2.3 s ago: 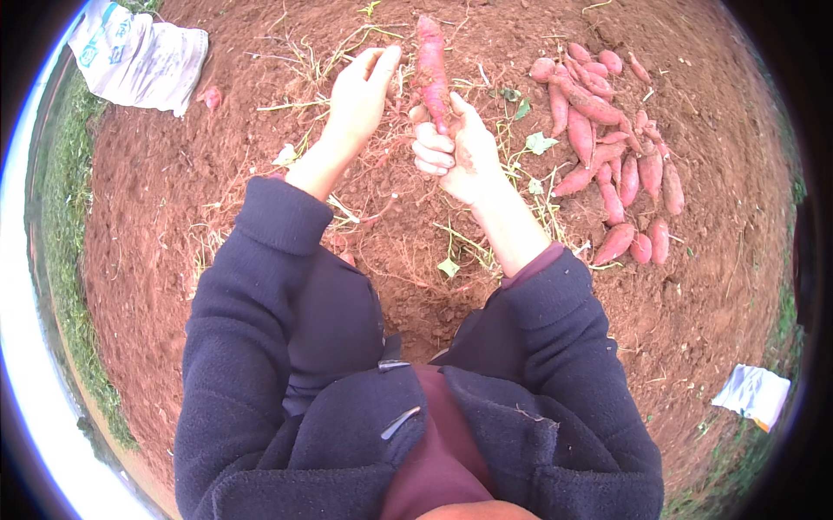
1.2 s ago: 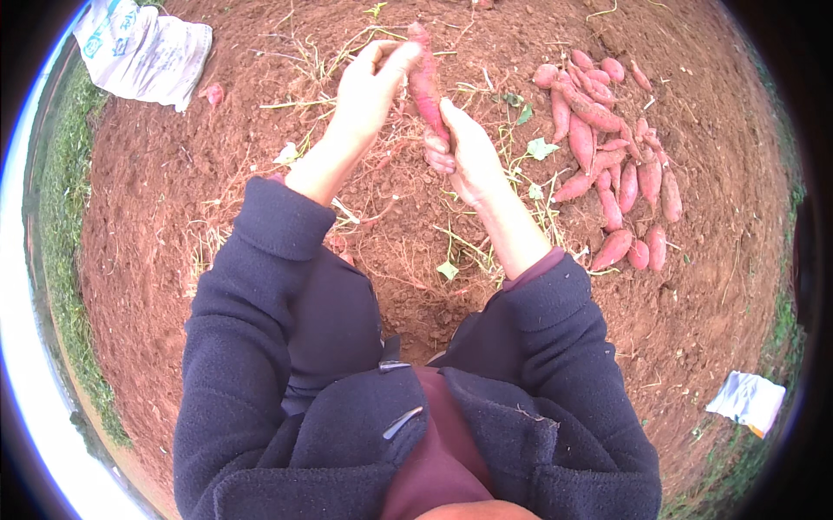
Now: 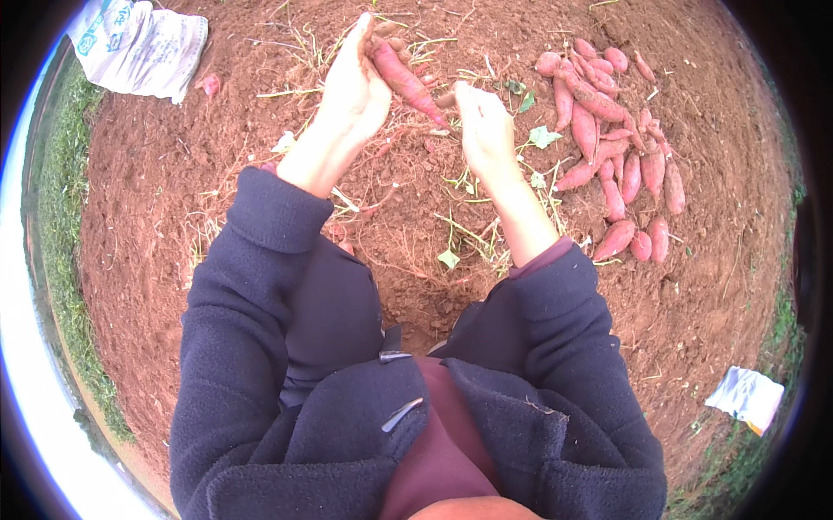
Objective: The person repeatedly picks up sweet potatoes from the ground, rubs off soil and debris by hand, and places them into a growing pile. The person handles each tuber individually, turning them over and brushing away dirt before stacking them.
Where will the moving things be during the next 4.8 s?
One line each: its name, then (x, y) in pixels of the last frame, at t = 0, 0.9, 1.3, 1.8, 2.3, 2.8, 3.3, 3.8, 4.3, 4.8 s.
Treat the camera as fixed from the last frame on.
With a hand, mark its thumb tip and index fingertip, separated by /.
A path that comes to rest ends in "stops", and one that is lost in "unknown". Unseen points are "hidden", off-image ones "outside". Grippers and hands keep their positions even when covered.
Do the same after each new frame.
slender red sweet potato: (405, 81) (459, 75) (532, 88) hidden hidden hidden hidden hidden hidden hidden
short plump sweet potato: (346, 247) (346, 247) (346, 247) (346, 247) (346, 247) (346, 256) (360, 210) (402, 148) (473, 76) (477, 75)
left hand: (362, 18)/(392, 28) (399, 53)/(409, 53) (390, 43)/(412, 48) (443, 71)/(449, 61) (356, 195)/(352, 195) (344, 242)/(345, 230) (349, 221)/(349, 216) (378, 153)/(374, 150) (459, 98)/(432, 49) (473, 87)/(450, 66)
right hand: (445, 97)/(444, 90) (480, 86)/(467, 96) (580, 80)/(541, 70) (513, 60)/(483, 46) (466, 109)/(480, 92) (449, 121)/(458, 105) (434, 139)/(440, 127) (406, 155)/(417, 144) (474, 82)/(461, 83) (490, 79)/(459, 81)

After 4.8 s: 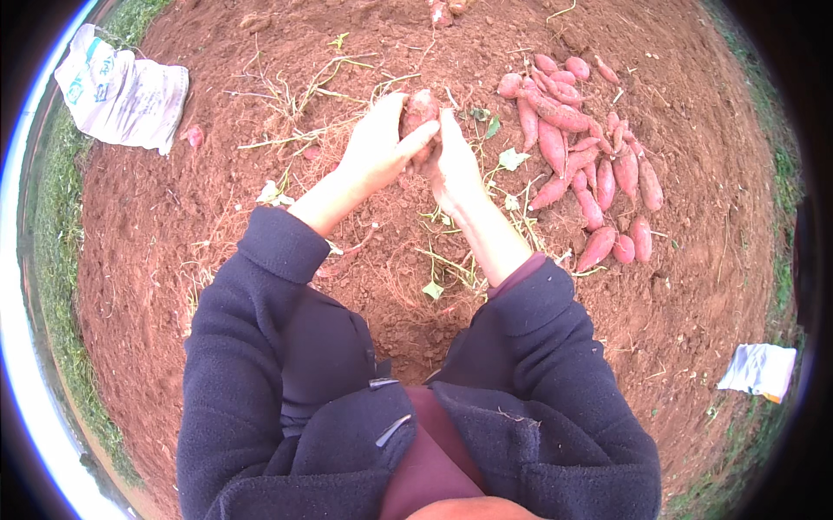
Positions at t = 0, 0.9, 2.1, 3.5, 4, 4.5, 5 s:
short plump sweet potato: (419, 120) (425, 142) (418, 128) (529, 125) hidden hidden hidden
left hand: (428, 125)/(407, 107) (417, 113)/(419, 110) (399, 113)/(403, 94) (344, 145)/(336, 130) (325, 258)/(324, 250) (327, 267)/(329, 247) (337, 271)/(333, 262)
right hand: (445, 115)/(416, 120) (430, 118)/(415, 126) (446, 110)/(443, 98) (543, 102)/(529, 97) (453, 126)/(470, 100) (434, 140)/(441, 127) (439, 145)/(442, 137)

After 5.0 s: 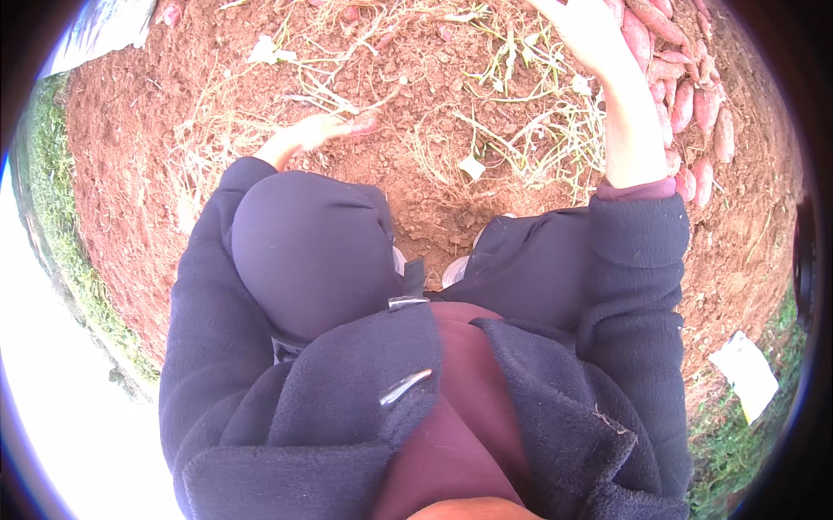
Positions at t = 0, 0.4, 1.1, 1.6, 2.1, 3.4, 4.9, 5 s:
long tapered red sweet potato: (357, 127) (379, 76) outside outside outside outside outside outside
left hand: (350, 135)/(345, 125) (329, 76)/(339, 58) outside outside outside outside outside outside
right hand: outside (442, 47)/outside outside outside outside outside outside outside

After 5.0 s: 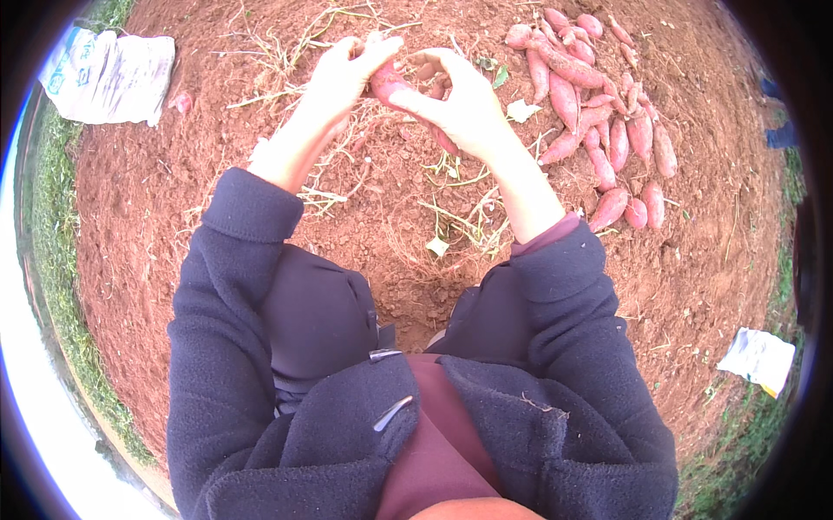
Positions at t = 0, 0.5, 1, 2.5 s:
long tapered red sweet potato: (406, 99) (405, 86) (457, 47) hidden
left hand: (396, 46)/(384, 49) (373, 36)/(385, 36) (393, 58)/(411, 70) (389, 31)/(422, 34)
right hand: (402, 93)/(419, 74) (444, 57)/(437, 63) (465, 58)/(452, 67) (385, 71)/(382, 57)

